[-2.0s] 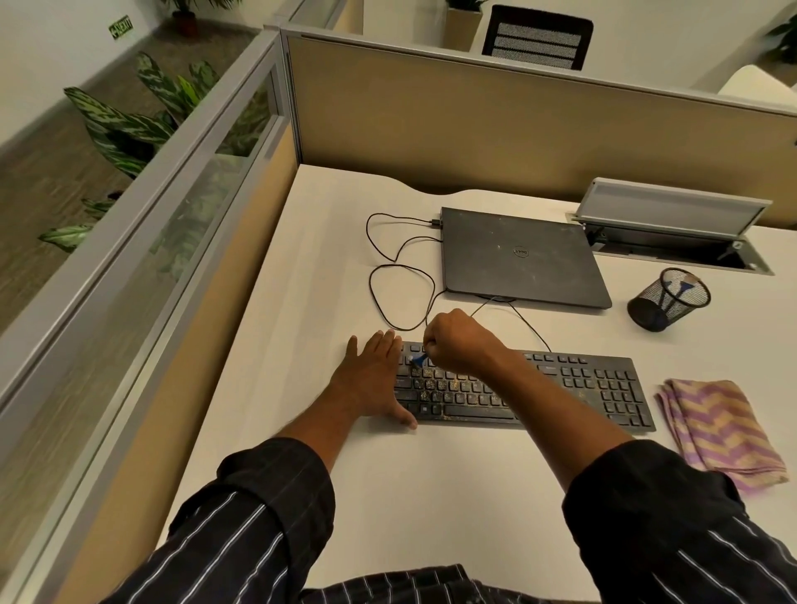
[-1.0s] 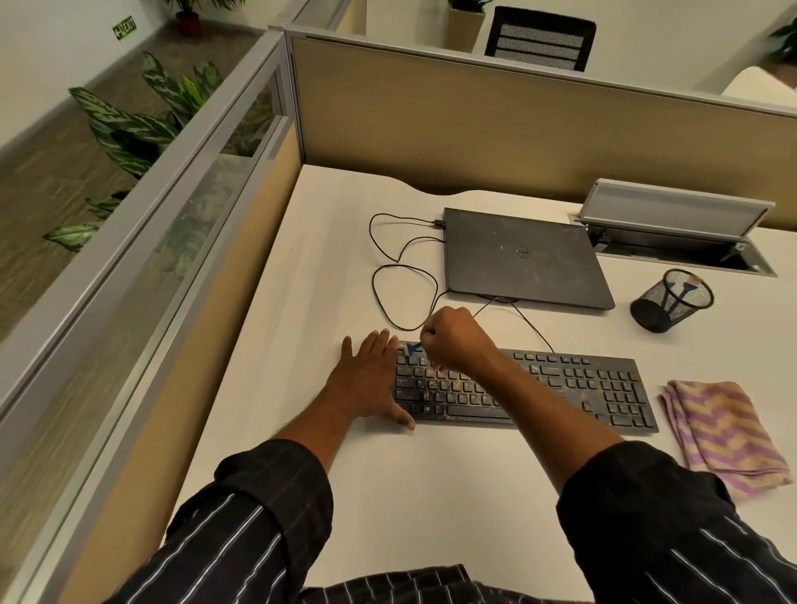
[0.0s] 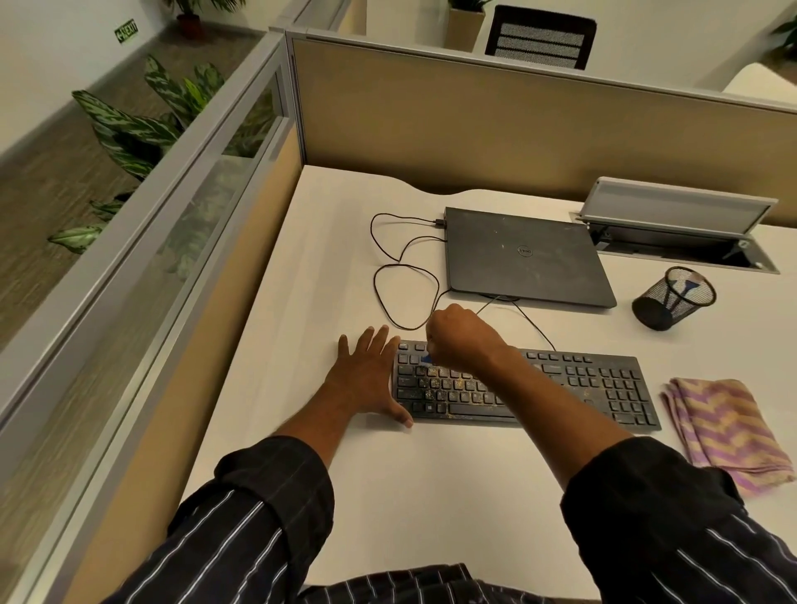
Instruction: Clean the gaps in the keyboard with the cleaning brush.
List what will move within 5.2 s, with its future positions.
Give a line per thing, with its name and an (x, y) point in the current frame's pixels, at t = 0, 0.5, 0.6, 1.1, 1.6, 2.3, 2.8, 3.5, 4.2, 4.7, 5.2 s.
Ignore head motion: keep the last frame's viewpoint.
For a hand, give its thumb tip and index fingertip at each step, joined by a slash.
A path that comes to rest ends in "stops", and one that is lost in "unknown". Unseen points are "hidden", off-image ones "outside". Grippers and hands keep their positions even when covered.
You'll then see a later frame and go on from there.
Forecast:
small blue cleaning brush: (427, 359) (422, 349) (420, 352) (451, 357) (465, 356) (485, 355) (515, 362) (545, 356) (581, 366) stops
left hand: (411, 423)/(394, 333) (414, 423)/(402, 333) (418, 425)/(405, 335) (434, 425)/(420, 335) (445, 426)/(432, 337) (471, 429)/(460, 341) (493, 429)/(483, 342) (516, 429)/(506, 341) (536, 430)/(523, 343) (549, 432)/(531, 344) (545, 430)/(529, 344)
right hand: (429, 343)/(432, 340) (437, 337)/(435, 341) (432, 342)/(429, 344) (456, 349)/(459, 347) (488, 346)/(493, 337) (498, 346)/(496, 347) (521, 355)/(522, 349) (561, 346)/(556, 348) (585, 357)/(593, 349) stops

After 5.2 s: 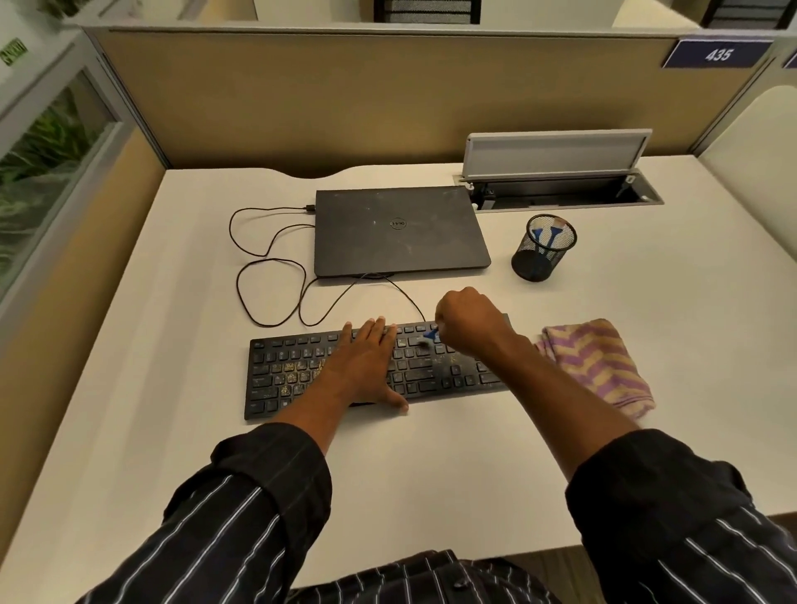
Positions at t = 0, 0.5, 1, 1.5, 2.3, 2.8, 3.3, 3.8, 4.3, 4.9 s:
small blue cleaning brush: (431, 334) (419, 344) (419, 351) (420, 352) (407, 350) (403, 335) (404, 336) (404, 355) (393, 343) (382, 357)
left hand: (409, 405)/(393, 320) (392, 407)/(384, 323) (387, 407)/(382, 321) (388, 406)/(380, 321) (387, 406)/(379, 321) (388, 406)/(380, 321) (388, 406)/(380, 321) (388, 405)/(379, 320) (387, 405)/(377, 321) (374, 408)/(360, 322)
right hand: (435, 327)/(442, 318) (421, 336)/(429, 328) (423, 339)/(428, 334) (421, 338)/(428, 332) (411, 331)/(416, 333) (410, 325)/(415, 324) (411, 327)/(416, 328) (407, 337)/(413, 339) (402, 326)/(404, 334) (389, 339)/(392, 346)

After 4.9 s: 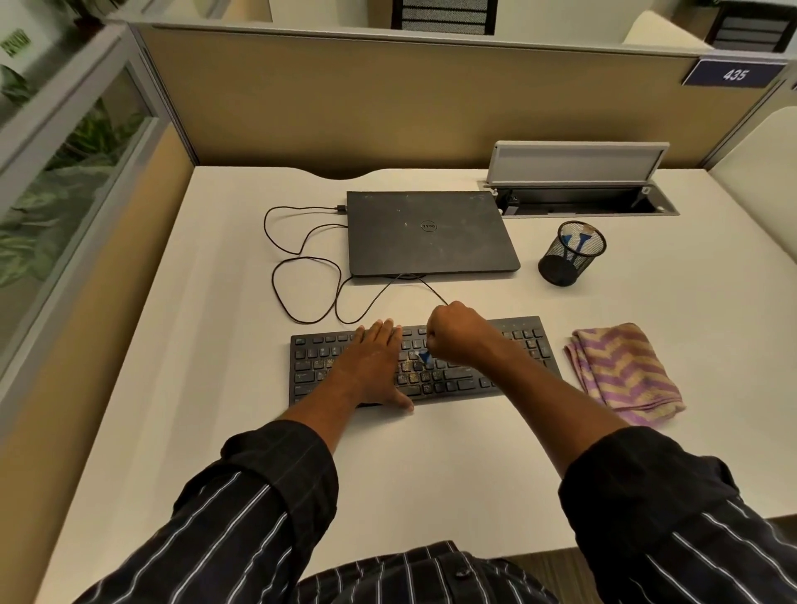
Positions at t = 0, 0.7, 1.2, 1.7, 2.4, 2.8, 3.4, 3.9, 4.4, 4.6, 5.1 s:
small blue cleaning brush: (426, 355) (413, 349) (416, 356) (397, 343) (388, 349) (384, 347) (374, 357) (364, 353) (363, 346) (367, 355) (358, 349)
left hand: (415, 405)/(399, 320) (409, 405)/(393, 320) (400, 405)/(385, 321) (392, 407)/(374, 322) (389, 406)/(371, 322) (385, 407)/(365, 324) (375, 408)/(354, 323) (368, 408)/(347, 323) (367, 409)/(346, 324) (365, 409)/(345, 325) (352, 410)/(331, 327)
right hand: (432, 338)/(436, 344) (423, 336)/(423, 342) (422, 334)/(424, 343) (408, 328)/(408, 337) (399, 329)/(402, 342) (394, 329)/(395, 339) (383, 337)/(387, 347) (372, 333)/(374, 343) (372, 331)/(373, 338) (371, 334)/(376, 342) (363, 334)/(369, 340)

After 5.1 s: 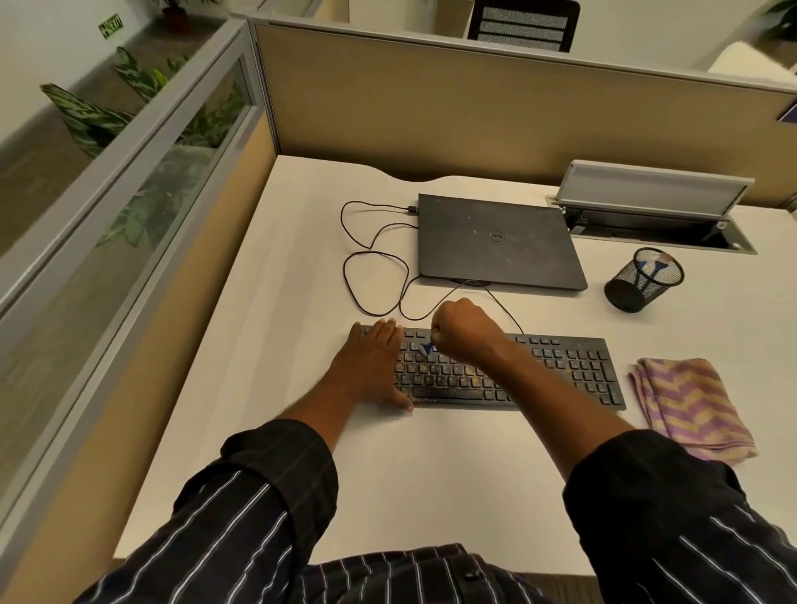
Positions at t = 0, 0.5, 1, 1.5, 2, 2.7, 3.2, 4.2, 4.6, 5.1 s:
small blue cleaning brush: (430, 346) (419, 357) (417, 340) (409, 356) (400, 349) (409, 350) (392, 339) (380, 341) (379, 335) (381, 353)
left hand: (414, 404)/(399, 322) (407, 406)/(393, 322) (403, 406)/(393, 323) (398, 406)/(390, 322) (397, 405)/(388, 321) (397, 406)/(388, 321) (393, 407)/(383, 321) (382, 407)/(371, 320) (379, 408)/(371, 321) (376, 409)/(364, 312)
right hand: (436, 333)/(441, 339) (425, 337)/(427, 345) (422, 332)/(427, 335) (412, 343)/(418, 348) (411, 331)/(410, 341) (419, 331)/(418, 341) (405, 328)/(404, 339) (395, 326)/(392, 337) (390, 326)/(388, 332) (389, 336)/(389, 345)

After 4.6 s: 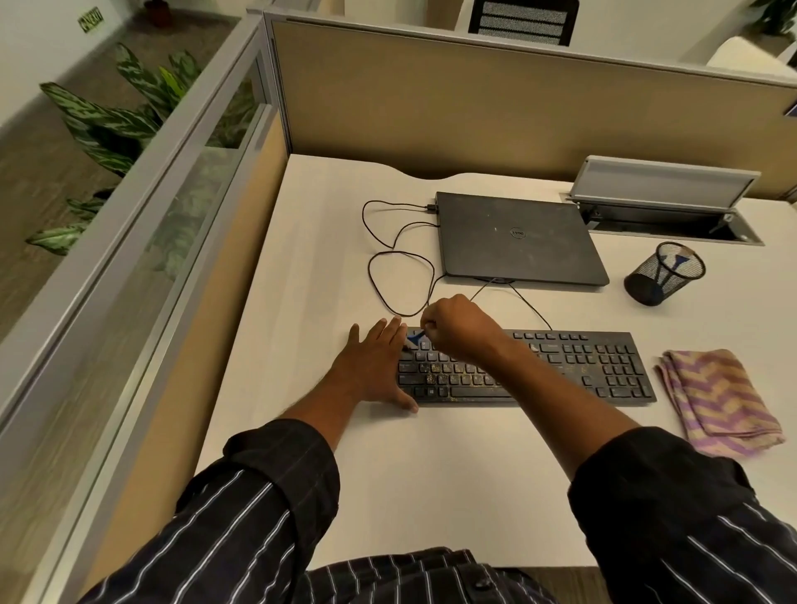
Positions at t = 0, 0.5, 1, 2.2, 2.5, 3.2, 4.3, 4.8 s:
small blue cleaning brush: (417, 336) (419, 355) (427, 352) (462, 354) (475, 356) (484, 353) (559, 355) (566, 351)
left hand: (419, 409)/(403, 322) (416, 410)/(397, 313) (415, 409)/(396, 313) (438, 409)/(425, 320) (445, 407)/(437, 321) (477, 406)/(463, 323) (512, 405)/(498, 323) (526, 404)/(510, 324)
right hand: (429, 327)/(426, 333) (428, 337)/(427, 346) (429, 333)/(435, 334) (468, 335)/(471, 336) (477, 337)/(483, 335) (492, 340)/(500, 344) (562, 341)/(570, 336) (571, 338)/(580, 338)

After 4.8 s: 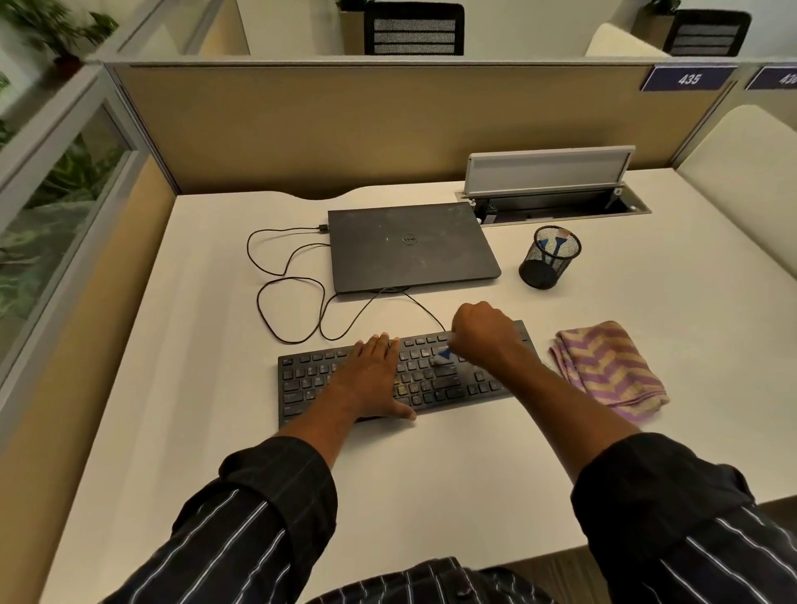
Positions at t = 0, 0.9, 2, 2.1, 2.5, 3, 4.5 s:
small blue cleaning brush: (446, 352) (456, 341) (455, 355) (445, 354) (442, 357) (441, 363) (432, 372)
left hand: (418, 412)/(398, 333) (455, 406)/(420, 329) (455, 405)/(420, 329) (455, 405)/(420, 330) (455, 405)/(419, 330) (456, 406)/(419, 329) (422, 415)/(403, 334)
right hand: (448, 338)/(459, 337) (465, 331)/(466, 335) (461, 338)/(464, 342) (457, 338)/(457, 346) (451, 340)/(452, 347) (443, 351)/(437, 348) (435, 356)/(435, 360)

